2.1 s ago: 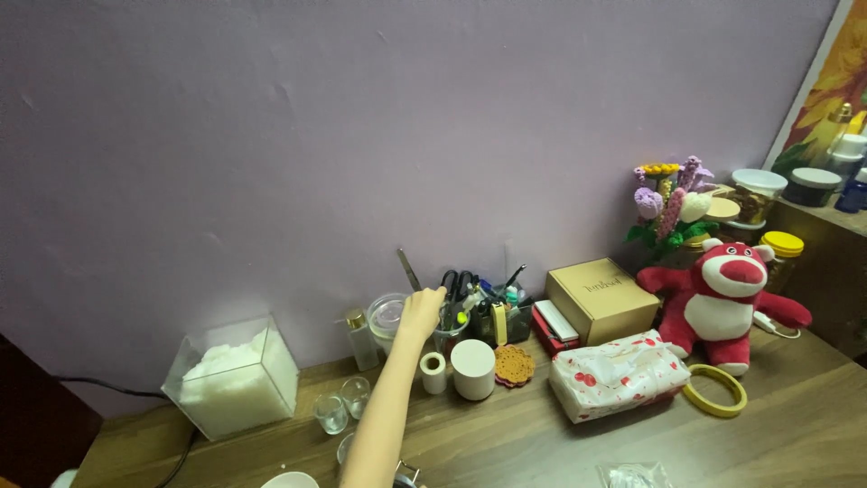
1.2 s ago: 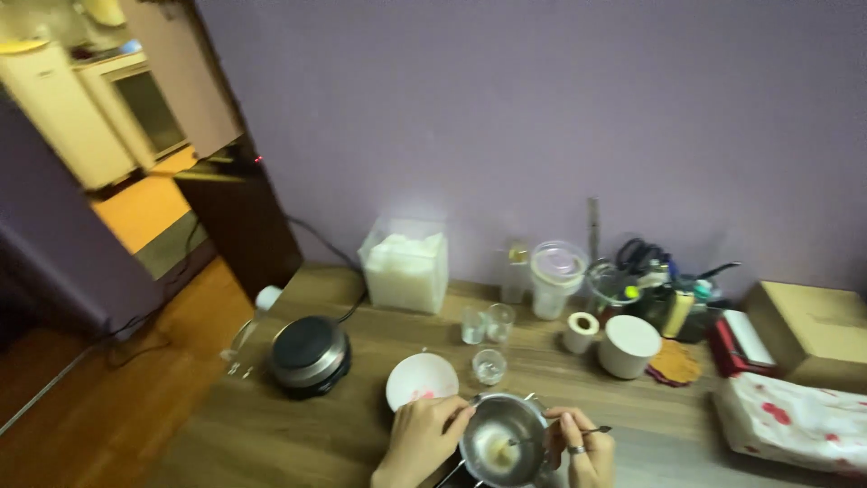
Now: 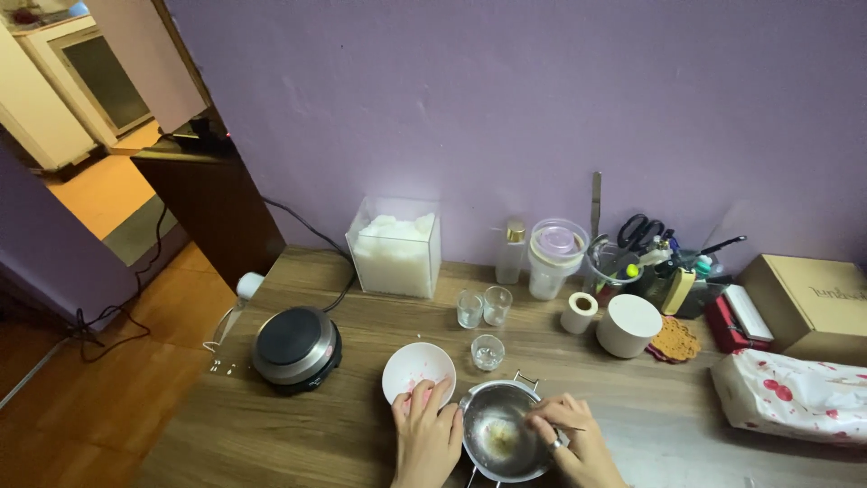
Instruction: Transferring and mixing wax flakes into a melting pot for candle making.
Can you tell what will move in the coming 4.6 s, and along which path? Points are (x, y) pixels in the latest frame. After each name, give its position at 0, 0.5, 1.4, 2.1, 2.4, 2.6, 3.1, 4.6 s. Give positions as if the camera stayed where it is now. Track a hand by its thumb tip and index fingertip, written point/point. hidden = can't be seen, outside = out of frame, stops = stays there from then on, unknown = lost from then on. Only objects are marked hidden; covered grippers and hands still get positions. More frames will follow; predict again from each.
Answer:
thin metal stirring spoon: (545, 426) (535, 428) (552, 422) (540, 423) (536, 422) (539, 418) (559, 410) (465, 383)
left hand: (461, 410)/(456, 417) (463, 410)/(457, 416) (466, 410)/(460, 416) (464, 412)/(464, 415) (465, 412)/(464, 413) (434, 391)/(432, 376) (415, 435)/(391, 351) (421, 381)/(422, 382)
right hand: (533, 422)/(523, 427) (533, 420)/(524, 431) (554, 410)/(542, 424) (539, 413)/(529, 431) (541, 412)/(529, 431) (545, 409)/(529, 423) (564, 400)/(543, 410) (489, 392)/(478, 394)

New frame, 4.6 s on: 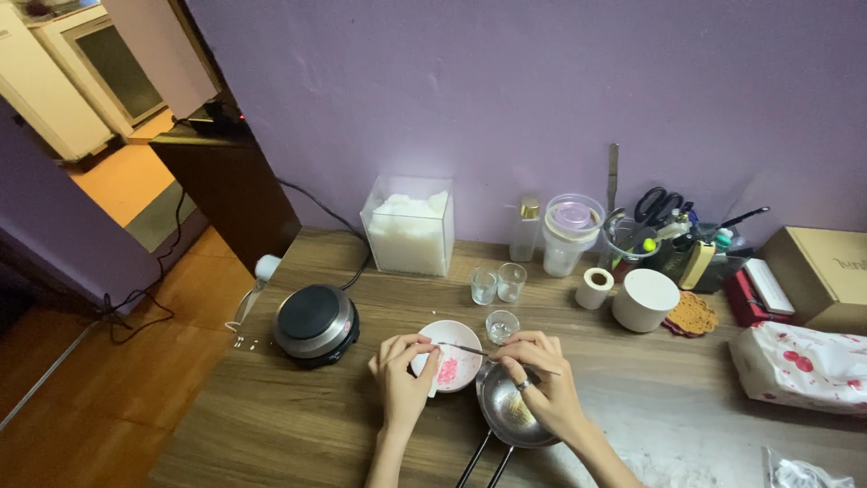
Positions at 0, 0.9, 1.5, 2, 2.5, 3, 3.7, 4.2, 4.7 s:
steel melting pot with black handle: (515, 405) (515, 405) (515, 405) (525, 399) (504, 369) (448, 344) stops
thin metal stirring spoon: (481, 352) (505, 371) (525, 366) (602, 395) (577, 383) (481, 361) (473, 378) stops
left hand: (437, 353)/(438, 354) (448, 357)/(440, 365) (453, 368)/(449, 366) (505, 447)/(520, 461) (489, 426)/(499, 430) (416, 383)/(437, 400) (425, 381)/(450, 403) (421, 381)/(443, 406) (417, 381)/(440, 404)
right hand: (504, 361)/(493, 362) (499, 377)/(492, 374) (545, 376)/(523, 367) (622, 391)/(588, 388) (617, 406)/(596, 391) (497, 381)/(480, 361) (501, 395)/(481, 387) stops

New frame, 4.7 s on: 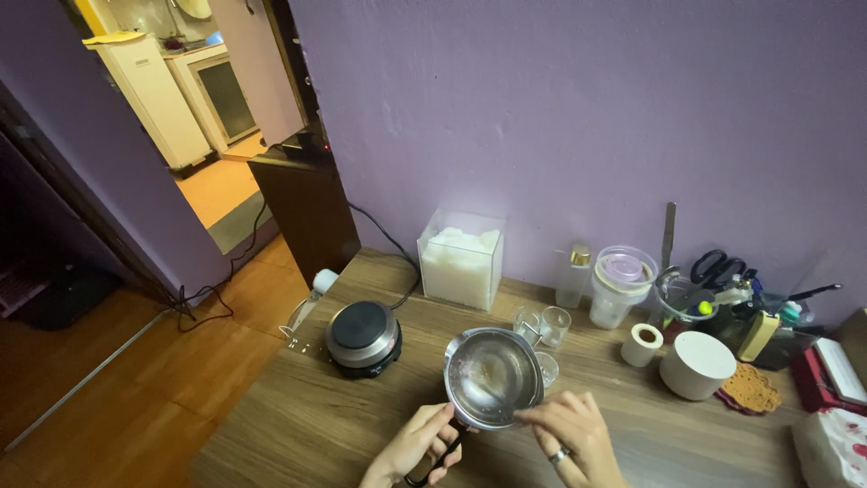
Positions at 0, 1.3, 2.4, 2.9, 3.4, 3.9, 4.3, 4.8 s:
thin metal stirring spoon: (512, 407) (500, 402) (483, 425) (499, 417) (512, 405) (517, 398) (510, 402) (524, 400)
left hand: (455, 404)/(475, 432) (450, 400)/(428, 435) (450, 397)/(426, 431) (454, 404)/(430, 434) stops
right hand: (537, 426)/(515, 417) (524, 422)/(504, 411) (497, 455)/(486, 434) (521, 440)/(503, 424) (537, 420)/(521, 415) (547, 418)/(522, 398) (557, 436)/(521, 402) (577, 433)/(538, 398)

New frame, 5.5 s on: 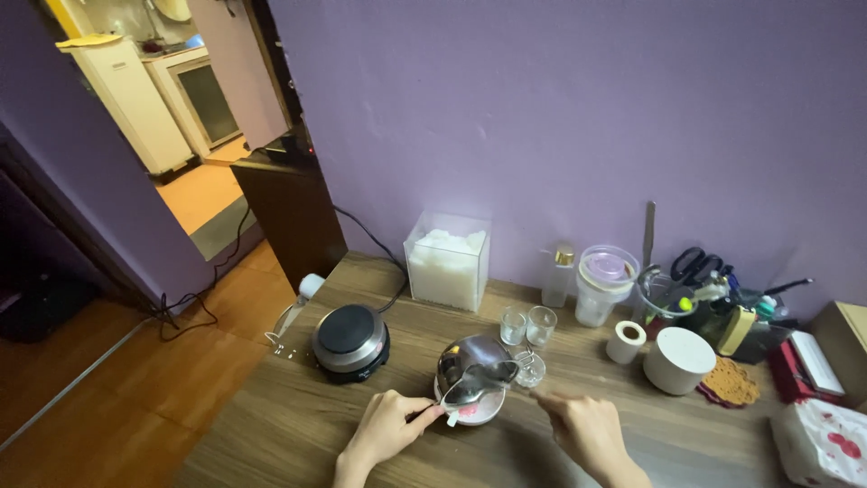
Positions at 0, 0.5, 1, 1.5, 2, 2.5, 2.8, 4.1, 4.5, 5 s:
steel melting pot with black handle: (475, 371) (473, 367) (476, 370) (473, 369) (473, 365) (475, 369) (465, 369) (425, 373) (462, 398) (505, 427)
thin metal stirring spoon: (522, 389) (518, 388) (520, 397) (521, 395) (510, 391) (501, 385) (500, 390) (563, 382) (530, 397) (522, 411)
left hand: (442, 409)/(435, 422) (441, 408)/(437, 416) (441, 410)/(438, 413) (436, 410)/(428, 419) (437, 408)/(434, 409) (438, 410)/(432, 414) (429, 412)/(425, 410) (386, 417)/(408, 435) unknown
right hand: (553, 408)/(532, 396) (546, 405)/(526, 397) (563, 426)/(528, 401) (575, 420)/(534, 396) (561, 413)/(523, 385) (539, 400)/(510, 382) (548, 400)/(519, 381) (621, 411)/(593, 387) (556, 411)/(552, 396) (560, 431)/(551, 420)

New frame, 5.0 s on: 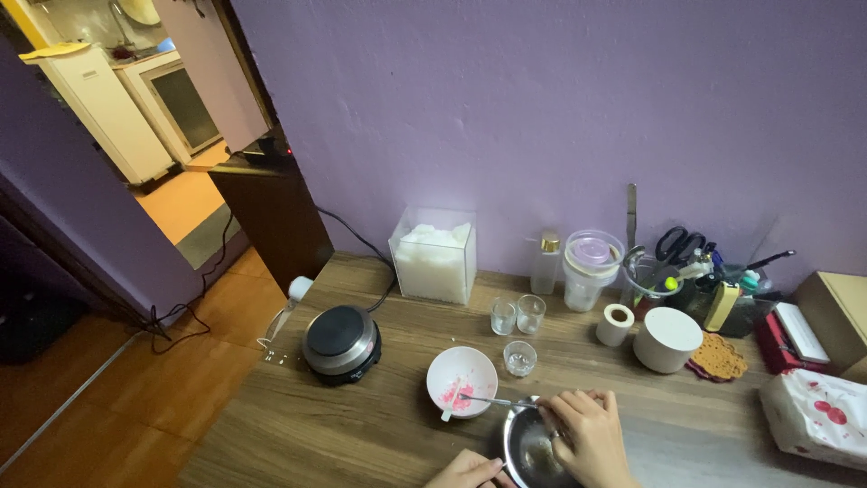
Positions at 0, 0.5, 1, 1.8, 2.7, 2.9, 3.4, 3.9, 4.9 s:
steel melting pot with black handle: (501, 422) (550, 450) stops
thin metal stirring spoon: (515, 403) (515, 395) (509, 384) (508, 382) (514, 383) (515, 383) (514, 381) (520, 372) (519, 387)
right hand: (554, 419)/(544, 409) (549, 407)/(545, 407) (535, 389)/(533, 388) (532, 386)/(530, 389) (532, 385)/(533, 388) (533, 386)/(534, 388) (538, 385)/(537, 387) (549, 386)/(544, 384) (551, 394)/(536, 389)

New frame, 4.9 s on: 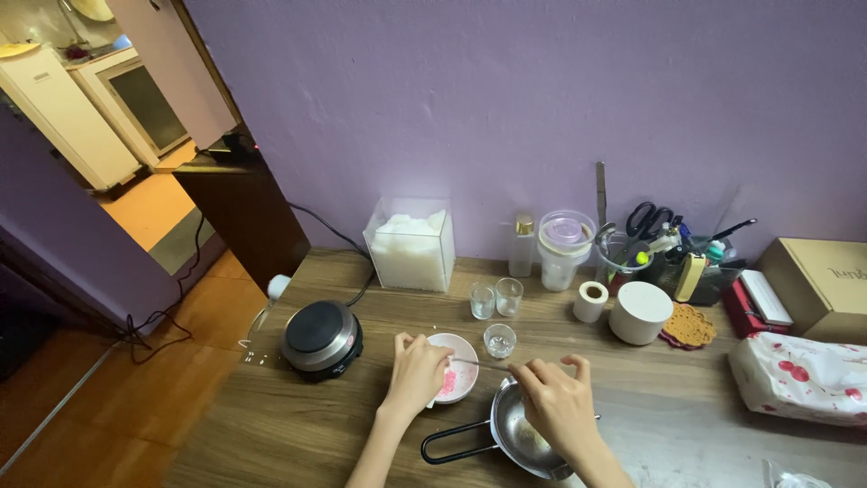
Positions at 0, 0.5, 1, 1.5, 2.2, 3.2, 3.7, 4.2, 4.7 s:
thin metal stirring spoon: (497, 369) (495, 363) (489, 368) (491, 368) (494, 376) (567, 433) (547, 436) (528, 438) (536, 438)
left hand: (444, 360)/(454, 352) (441, 354)/(452, 349) (435, 351)/(449, 351) (439, 358)/(447, 357) (446, 357)/(442, 361) (527, 478)/(501, 383) (501, 422)/(508, 392) (524, 461)/(491, 386) (515, 455)/(490, 388)
right hand: (529, 373)/(514, 369) (532, 373)/(510, 364) (528, 377)/(504, 371) (535, 378)/(510, 374) (514, 375)/(520, 380) (590, 430)/(579, 421) unknown

